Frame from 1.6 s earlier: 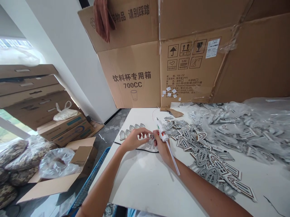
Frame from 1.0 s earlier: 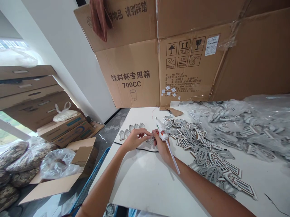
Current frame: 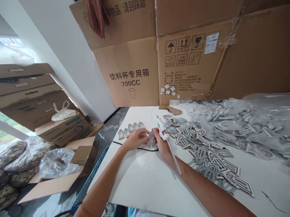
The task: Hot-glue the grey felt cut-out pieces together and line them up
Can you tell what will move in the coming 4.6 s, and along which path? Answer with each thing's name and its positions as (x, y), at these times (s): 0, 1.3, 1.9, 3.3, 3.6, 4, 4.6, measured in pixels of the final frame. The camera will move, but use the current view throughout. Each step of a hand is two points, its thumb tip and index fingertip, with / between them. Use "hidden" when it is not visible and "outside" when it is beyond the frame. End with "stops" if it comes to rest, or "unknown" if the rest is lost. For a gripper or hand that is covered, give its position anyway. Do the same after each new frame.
white hot glue gun: (163, 131) (150, 135) stops
grey felt cut-out: (151, 138) (138, 121) (139, 122) (139, 121) (138, 122) (138, 121) (134, 122)
left hand: (151, 137)/(150, 136) (140, 123)/(139, 120) (141, 123)/(139, 120) (141, 124)/(140, 121) (139, 124)/(139, 120) (138, 123)/(138, 120) (138, 123)/(136, 120)
right hand: (154, 128)/(153, 132) (144, 135)/(144, 137) (145, 135)/(147, 140) (146, 134)/(146, 140) (146, 134)/(147, 140) (145, 135)/(149, 140) (146, 135)/(152, 140)

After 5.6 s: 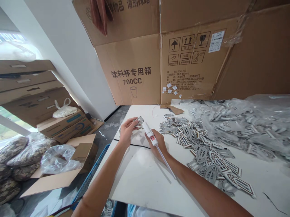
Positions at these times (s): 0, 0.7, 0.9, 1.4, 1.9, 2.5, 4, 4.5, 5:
white hot glue gun: (150, 134) (151, 133) (151, 134) (151, 134) (151, 133) (157, 132) hidden (161, 130) (160, 132)
right hand: (147, 135)/(152, 139) (147, 134)/(151, 140) (147, 134)/(151, 140) (148, 134)/(151, 140) (147, 133)/(149, 138) (153, 130)/(157, 137) unknown

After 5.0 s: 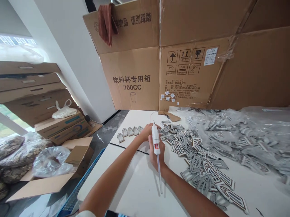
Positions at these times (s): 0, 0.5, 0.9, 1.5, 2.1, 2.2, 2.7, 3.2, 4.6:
white hot glue gun: (155, 139) (160, 135) (156, 136) (158, 135) (158, 135) (158, 135) (158, 136) (147, 140) (147, 140)
grey felt cut-out: hidden (146, 134) (145, 140) (147, 137) (147, 136) (147, 136) (147, 136) (136, 123) (139, 124)
left hand: (159, 135)/(161, 131) (148, 137)/(146, 136) (125, 165)/(125, 158) (147, 139)/(144, 136) (146, 136)/(144, 137) (146, 135)/(144, 137) (147, 135)/(144, 134) (137, 125)/(134, 125) (139, 128)/(136, 125)
right hand: (150, 136)/(150, 141) (153, 134)/(153, 138) (148, 137)/(151, 141) (149, 136)/(151, 138) (149, 136)/(151, 137) (149, 136)/(151, 137) (149, 136)/(151, 138) (143, 140)/(144, 140) (143, 139)/(145, 145)

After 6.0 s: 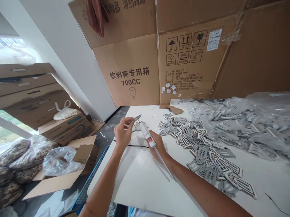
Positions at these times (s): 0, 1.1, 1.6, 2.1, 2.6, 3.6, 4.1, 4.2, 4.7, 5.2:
white hot glue gun: (147, 135) (147, 136) (148, 136) (148, 135) (149, 135) (148, 135) (148, 135) (148, 135) (148, 135) (157, 133)
grey felt cut-out: (136, 119) (135, 121) (136, 121) (136, 121) (136, 121) (136, 121) (136, 121) (136, 120) (135, 120) (145, 120)
left hand: (135, 121)/(133, 119) (136, 121)/(134, 120) (138, 121)/(136, 118) (138, 121)/(136, 118) (138, 121)/(137, 118) (138, 121)/(137, 118) (138, 121)/(136, 118) (138, 121)/(136, 118) (136, 122)/(137, 119) (150, 123)/(149, 121)
right hand: (147, 138)/(148, 140) (148, 138)/(146, 139) (148, 138)/(148, 140) (146, 137)/(147, 139) (148, 138)/(150, 142) (148, 137)/(149, 142) (146, 136)/(148, 140) (146, 136)/(148, 140) (147, 137)/(146, 138) (152, 132)/(151, 133)

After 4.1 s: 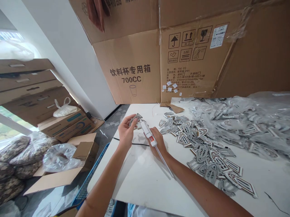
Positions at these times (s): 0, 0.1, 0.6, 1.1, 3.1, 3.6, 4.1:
white hot glue gun: (149, 133) (149, 133) (148, 133) (157, 131) hidden (158, 130) (168, 133)
grey felt cut-out: (136, 119) (136, 118) (136, 118) (145, 118) hidden hidden hidden
left hand: (138, 119)/(136, 115) (138, 119)/(136, 116) (137, 119)/(138, 116) (150, 122)/(149, 119) (152, 127)/(151, 121) (156, 125)/(156, 121) (155, 125)/(154, 123)
right hand: (147, 134)/(148, 138) (147, 134)/(148, 138) (147, 135)/(146, 136) (153, 130)/(151, 131) unknown

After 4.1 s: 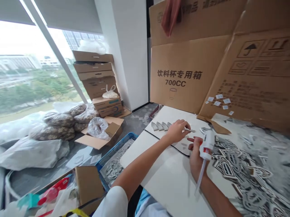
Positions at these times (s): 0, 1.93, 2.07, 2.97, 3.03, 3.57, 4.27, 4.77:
white hot glue gun: (208, 145) (201, 145) (199, 144) (200, 139) (200, 139) (192, 137) stops
grey felt cut-out: (189, 130) (182, 138) (181, 138) (183, 133) (183, 133) (180, 130) (181, 132) (178, 129)
left hand: (190, 131)/(190, 130) (174, 160)/(171, 157) (175, 158)/(170, 155) (176, 146)/(177, 146) (176, 148)/(177, 147) (179, 129)/(175, 128) (180, 130)/(177, 131) (179, 130)/(177, 126)
right hand: (197, 137)/(192, 139) (185, 140)/(187, 139) (185, 139)/(186, 138) (190, 134)/(188, 134) (190, 134)/(188, 134) (184, 135)/(183, 131) stops

